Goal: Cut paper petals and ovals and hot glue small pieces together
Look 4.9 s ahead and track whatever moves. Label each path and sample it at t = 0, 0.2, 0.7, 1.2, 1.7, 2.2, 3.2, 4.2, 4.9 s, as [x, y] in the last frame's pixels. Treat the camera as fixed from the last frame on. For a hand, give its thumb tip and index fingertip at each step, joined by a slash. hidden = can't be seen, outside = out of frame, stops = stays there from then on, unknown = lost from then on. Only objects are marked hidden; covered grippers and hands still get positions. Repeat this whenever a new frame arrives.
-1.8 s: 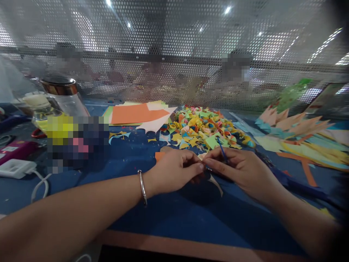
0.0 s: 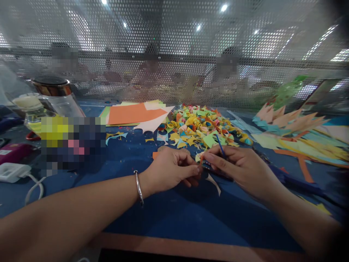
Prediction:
thin blue stick: [221, 147] [220, 148] [219, 151] [229, 144] [237, 140] [247, 137] hidden [198, 162] [196, 161]
pale yellow and pink folded paper piece: [200, 156] [199, 157] [199, 157] [203, 156] [216, 157] [216, 149] stops
left hand: [216, 174]/[198, 174] [212, 174]/[199, 176] [209, 172]/[194, 162] [201, 157]/[193, 152] [207, 127]/[201, 122] [188, 131]/[182, 124] [202, 157]/[203, 165] [199, 168]/[197, 166] [196, 157]/[194, 155]
right hand: [203, 157]/[204, 167] [202, 159]/[202, 166] [201, 160]/[203, 168] [215, 143]/[209, 159] [226, 139]/[215, 156] [238, 132]/[221, 148] [201, 163]/[210, 178] [200, 166]/[200, 176] [200, 167]/[199, 174]

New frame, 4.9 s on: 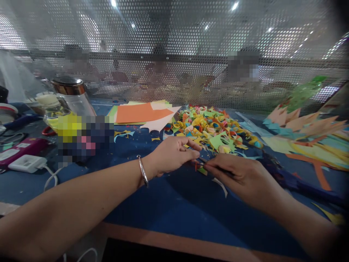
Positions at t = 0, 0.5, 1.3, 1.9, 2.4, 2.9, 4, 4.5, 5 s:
thin blue stick: [203, 160] [202, 160] [203, 161] [204, 161] hidden hidden [204, 160] [206, 159] [209, 164]
left hand: [203, 156]/[201, 154] [207, 170]/[200, 156] [201, 167]/[201, 165] [200, 165]/[199, 163] [193, 151]/[193, 150] [192, 160]/[193, 146] [197, 164]/[196, 136] [199, 167]/[201, 132] [203, 178]/[209, 133]
right hand: [207, 167]/[205, 174] [207, 170]/[203, 173] [208, 169]/[203, 173] [209, 167]/[205, 171] [217, 160]/[214, 164] [220, 158]/[221, 165] [211, 166]/[209, 169] [209, 163]/[210, 170] [207, 170]/[205, 175]

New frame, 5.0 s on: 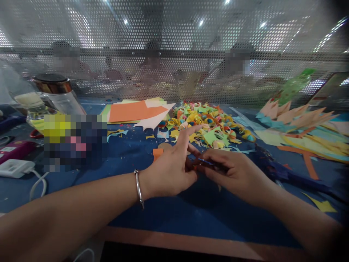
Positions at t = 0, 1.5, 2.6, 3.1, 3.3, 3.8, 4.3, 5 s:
green folded paper piece: [197, 166] [197, 166] [197, 166] [197, 166] [197, 166] [197, 166] [197, 166] [197, 158]
brown cardboard circle: [165, 146] hidden hidden hidden hidden [162, 136] [160, 132] [161, 135]
left hand: [196, 175]/[201, 129] [199, 167]/[196, 143] [184, 162]/[193, 149] [181, 159]/[187, 158] [182, 159]/[186, 156] [181, 155]/[186, 144] [185, 153]/[186, 145] [197, 164]/[191, 161]
right hand: [200, 166]/[198, 171] [199, 161]/[198, 168] [210, 155]/[214, 159] [215, 156]/[215, 158] unknown

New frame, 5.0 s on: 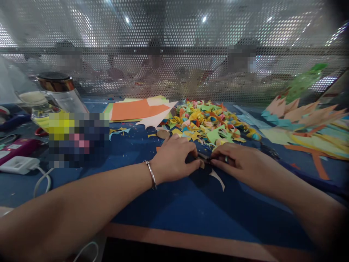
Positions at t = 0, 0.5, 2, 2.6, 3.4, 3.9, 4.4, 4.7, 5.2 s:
green folded paper piece: [200, 156] [200, 150] [212, 155] [212, 158] [209, 160] [206, 163] [202, 171] [206, 162] [209, 158]
left hand: [199, 162]/[194, 159] [196, 150]/[192, 150] [215, 161]/[205, 154] [213, 163]/[204, 153] [203, 160]/[201, 156] [206, 158]/[199, 153] [205, 158]/[205, 154] [196, 146]/[196, 143] [195, 157]/[203, 158]
right hand: [212, 160]/[212, 162] [210, 153]/[209, 157] [213, 154]/[210, 156] [213, 156]/[211, 160] [210, 158]/[208, 162] [208, 162]/[205, 165] [206, 172]/[200, 171] [209, 164]/[202, 161] [212, 161]/[205, 158]

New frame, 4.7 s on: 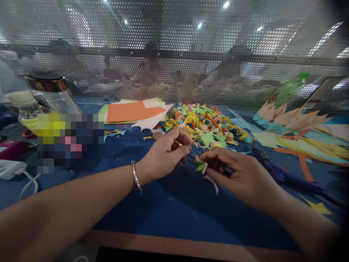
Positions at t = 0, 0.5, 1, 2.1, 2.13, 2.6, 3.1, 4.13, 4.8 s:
left hand: [191, 150]/[191, 146] [190, 161]/[198, 162] [193, 164]/[199, 162] [202, 168]/[196, 164] [202, 168]/[196, 164] [201, 170]/[196, 164] [198, 170]/[195, 165] [194, 166]/[195, 166] [197, 173]/[193, 169]
right hand: [203, 168]/[197, 165] [207, 165]/[200, 161] [207, 165]/[200, 162] [205, 166]/[199, 164] [205, 165]/[199, 164] [205, 165]/[199, 165] [205, 167]/[198, 165] [204, 164]/[200, 164] [202, 168]/[198, 172]

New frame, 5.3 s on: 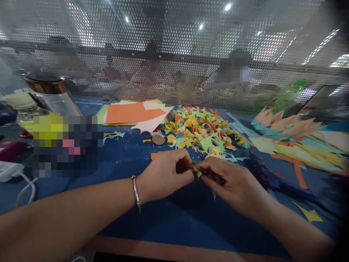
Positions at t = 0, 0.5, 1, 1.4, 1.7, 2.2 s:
left hand: [195, 175]/[191, 174] [188, 175]/[192, 175] [188, 173]/[192, 175] [190, 173]/[191, 177] [190, 177]/[191, 181] [188, 181]/[189, 185]
right hand: [203, 174]/[195, 174] [202, 173]/[198, 177] [204, 169]/[199, 172] [203, 169]/[198, 174] [205, 173]/[201, 180] [205, 176]/[204, 188]

